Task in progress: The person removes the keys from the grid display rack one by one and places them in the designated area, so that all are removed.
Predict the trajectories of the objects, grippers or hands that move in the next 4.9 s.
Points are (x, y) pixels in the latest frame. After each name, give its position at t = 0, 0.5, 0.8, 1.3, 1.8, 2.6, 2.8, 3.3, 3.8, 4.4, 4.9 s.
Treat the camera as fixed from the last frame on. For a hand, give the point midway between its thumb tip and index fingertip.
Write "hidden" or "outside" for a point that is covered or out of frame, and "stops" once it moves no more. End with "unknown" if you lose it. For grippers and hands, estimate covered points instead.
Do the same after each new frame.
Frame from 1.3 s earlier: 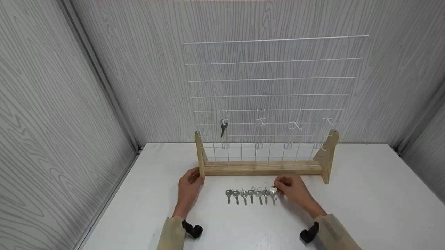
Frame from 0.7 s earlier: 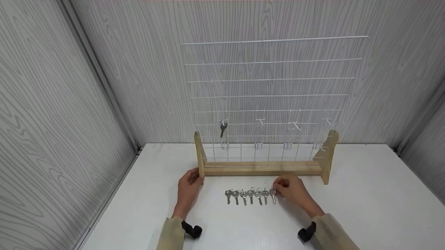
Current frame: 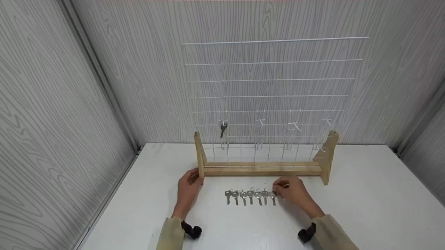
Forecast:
right hand: (271, 183) (272, 176) (270, 171) (262, 154) (241, 141) (222, 122) (221, 121) (219, 121) (221, 121) stops

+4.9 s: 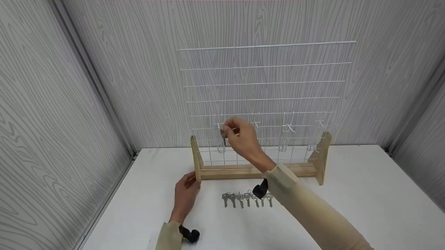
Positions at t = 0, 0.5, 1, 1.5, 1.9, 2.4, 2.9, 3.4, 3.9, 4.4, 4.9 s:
silver key with small ring: (224, 136) (232, 139) (245, 143) (254, 147) (261, 152) (267, 163) (273, 177) (276, 187) (276, 194) stops
right hand: (220, 125) (230, 127) (243, 131) (252, 135) (260, 140) (267, 152) (271, 165) (273, 175) (274, 181) (274, 186) (274, 186)

